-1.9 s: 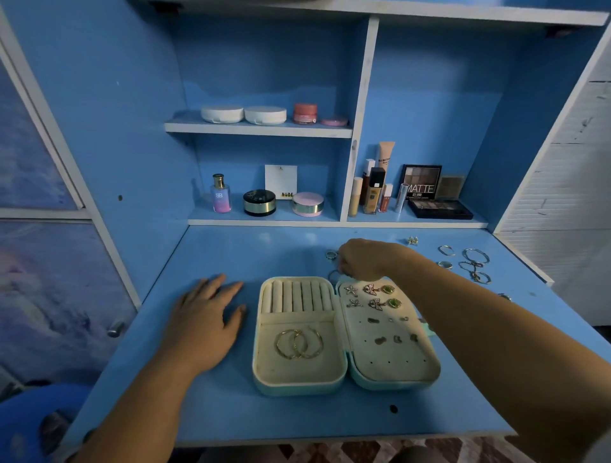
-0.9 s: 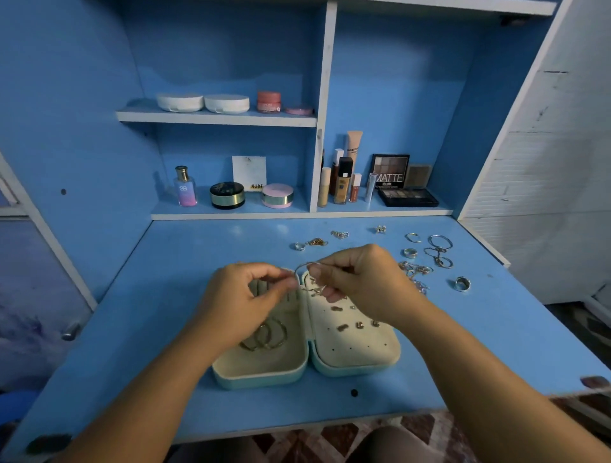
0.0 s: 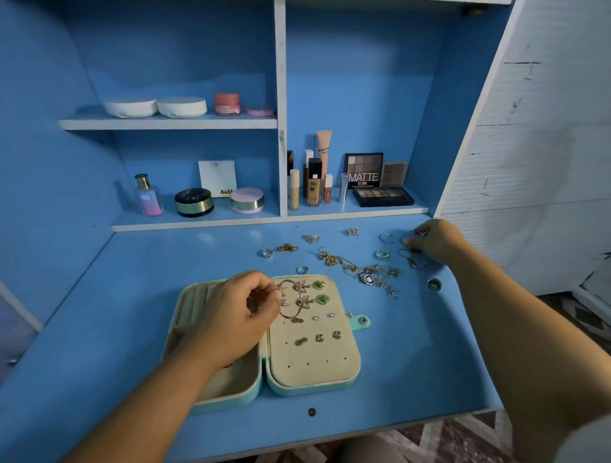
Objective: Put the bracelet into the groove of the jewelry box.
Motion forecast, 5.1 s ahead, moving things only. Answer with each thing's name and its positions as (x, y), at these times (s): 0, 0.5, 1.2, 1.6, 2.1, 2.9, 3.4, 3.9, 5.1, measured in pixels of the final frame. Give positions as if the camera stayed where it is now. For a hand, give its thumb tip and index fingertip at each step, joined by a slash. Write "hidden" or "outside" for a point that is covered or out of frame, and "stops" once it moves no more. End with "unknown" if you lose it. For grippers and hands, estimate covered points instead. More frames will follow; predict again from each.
large silver hoop bracelet: (287, 299) (273, 284) (218, 359) (218, 359) (218, 359) (218, 359) (218, 359) (218, 359) hidden
large silver hoop bracelet: (413, 242) (317, 261) (250, 337) (227, 355) (230, 354) (230, 354) (230, 354) (230, 354) hidden
small silver hoop bracelet: (387, 238) (387, 238) (387, 238) (387, 238) (385, 239) (383, 242) (359, 239) (287, 311) (299, 316)
left hand: (277, 293)/(276, 302) (261, 278)/(257, 290) (175, 304)/(180, 296) (165, 329)/(165, 307) (166, 330)/(165, 306) (168, 329)/(168, 304) (168, 331)/(167, 307) (164, 331)/(165, 308) (293, 316)/(296, 313)
right hand: (403, 240)/(416, 238) (326, 251)/(328, 253) (254, 316)/(251, 322) (226, 328)/(231, 318) (352, 242)/(347, 241) (376, 243)/(389, 244) (357, 228)/(361, 233) (295, 305)/(292, 308) (417, 260)/(422, 251)

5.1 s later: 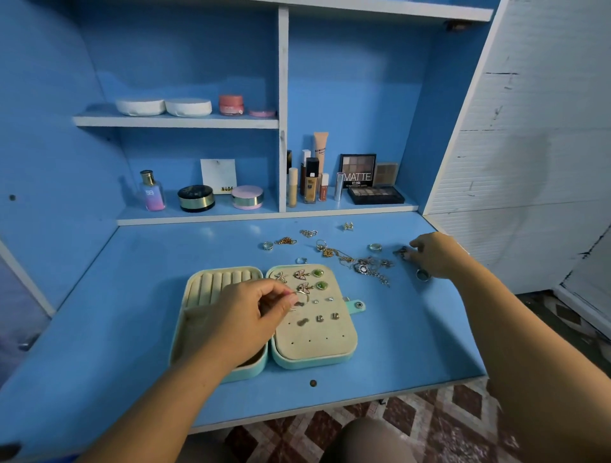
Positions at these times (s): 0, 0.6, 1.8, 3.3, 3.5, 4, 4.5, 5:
small silver hoop bracelet: (301, 298) (298, 298) (299, 298) (224, 340) (224, 340) hidden hidden hidden
tangled silver loop bracelet: (404, 252) (352, 276) (355, 288) stops
left hand: (295, 298)/(298, 296) (294, 296)/(297, 295) (293, 297)/(297, 293) (172, 300)/(177, 274) (177, 317)/(174, 292) (173, 318)/(169, 293) (171, 321)/(168, 297) (183, 290)/(187, 272)
right hand: (407, 252)/(412, 245) (343, 259)/(346, 254) (370, 250)/(359, 258) (251, 310)/(246, 305) (236, 308)/(234, 307) (311, 314)/(326, 289) (320, 316)/(344, 304) (280, 361)/(350, 299)

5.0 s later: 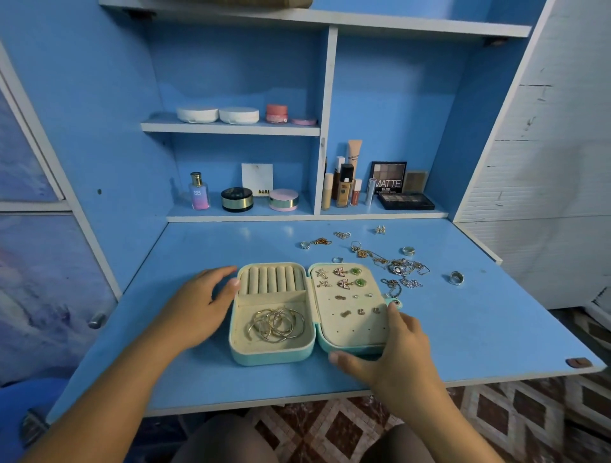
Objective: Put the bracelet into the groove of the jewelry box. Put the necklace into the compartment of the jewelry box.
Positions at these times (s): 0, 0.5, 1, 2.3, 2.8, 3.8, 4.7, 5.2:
turquoise jewelry box: (312, 311) (295, 306) (282, 309) (288, 312) (289, 307) (289, 319) stops
left hand: (236, 279)/(236, 264) (235, 284)/(231, 272) (254, 325)/(233, 296) (258, 233)/(261, 239) (282, 242)/(263, 228) (287, 299)/(260, 298) (287, 291)/(260, 288) (272, 328)/(247, 303)
right hand: (328, 347)/(390, 295) (337, 333)/(369, 255) (325, 287)/(316, 252) (327, 279)/(325, 257) (327, 262)/(330, 238) (303, 305)/(288, 287) (300, 295)/(292, 289) (329, 318)/(325, 310)

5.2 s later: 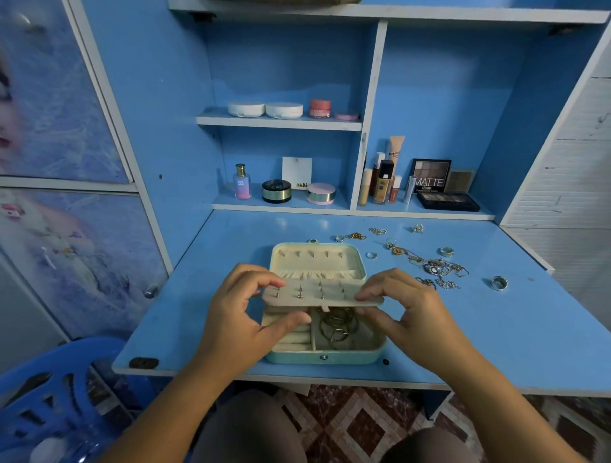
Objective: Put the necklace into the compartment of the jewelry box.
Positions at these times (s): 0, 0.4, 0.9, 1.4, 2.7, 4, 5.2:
turquoise jewelry box: (321, 304) (320, 304) (319, 302) (324, 304) (336, 300) stops
left hand: (306, 310)/(284, 285) (273, 295)/(285, 276) (272, 273)/(280, 261) (272, 263)/(278, 245) (278, 262)/(285, 245) (272, 278)/(274, 260) (300, 293)/(298, 275)
right hand: (360, 308)/(357, 299) (364, 332)/(359, 319) (368, 323)/(360, 309) (370, 330)/(365, 295) (379, 316)/(369, 297) (377, 324)/(372, 301) (388, 264)/(371, 268)

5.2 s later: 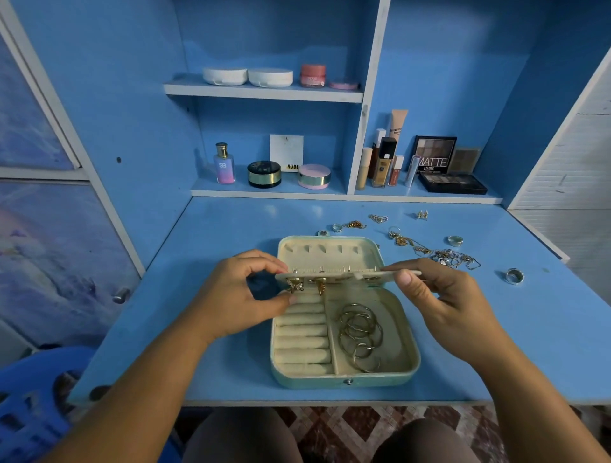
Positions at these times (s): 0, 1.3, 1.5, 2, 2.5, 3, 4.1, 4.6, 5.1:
turquoise jewelry box: (339, 313) (341, 306) (319, 305) (318, 310) (322, 317) (314, 313) (323, 315) stops
left hand: (296, 299)/(293, 276) (293, 269)/(287, 262) (290, 258)/(280, 244) (293, 257)/(301, 250) (288, 264)/(318, 248) (312, 236)/(320, 250) (327, 250)/(337, 260) (326, 251)/(338, 266) (324, 250)/(335, 258)
right hand: (407, 269)/(381, 270) (388, 248)/(385, 263) (380, 258)/(377, 270) (377, 279)/(376, 303) (332, 317)/(331, 292) (318, 326)/(314, 291) (456, 258)/(445, 252) (443, 258)/(438, 254) (445, 250)/(440, 255)

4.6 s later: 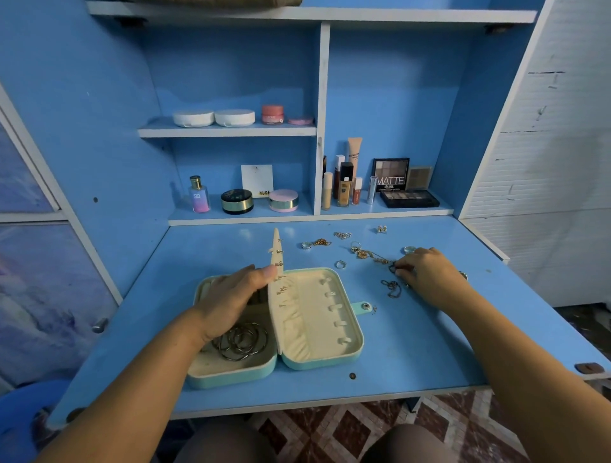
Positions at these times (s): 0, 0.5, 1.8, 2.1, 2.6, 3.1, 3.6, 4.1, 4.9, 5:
turquoise jewelry box: (277, 323) (276, 320) (281, 319) (283, 318) (282, 319) (281, 318) (281, 319) (279, 320) (304, 306) (302, 305)
silver pendant necklace: (398, 269) (395, 268) (402, 269) (409, 274) (408, 275) (409, 276) (413, 280) (411, 277) (405, 272) (405, 272)
left hand: (275, 267)/(293, 280) (272, 266)/(289, 273) (273, 272)/(289, 278) (274, 272)/(292, 277) (273, 270)/(291, 273) (273, 274)/(289, 281) (272, 272)/(291, 276) (277, 271)/(289, 276) (312, 254)/(322, 269) (306, 252)/(320, 266)
right hand: (397, 267)/(395, 264) (397, 259)/(394, 264) (408, 274)/(407, 254) (414, 286)/(410, 273) (407, 285)/(404, 264) (396, 282)/(393, 261) (402, 286)/(392, 269) (399, 286)/(392, 263) (372, 305)/(360, 300) (370, 308)/(362, 305)

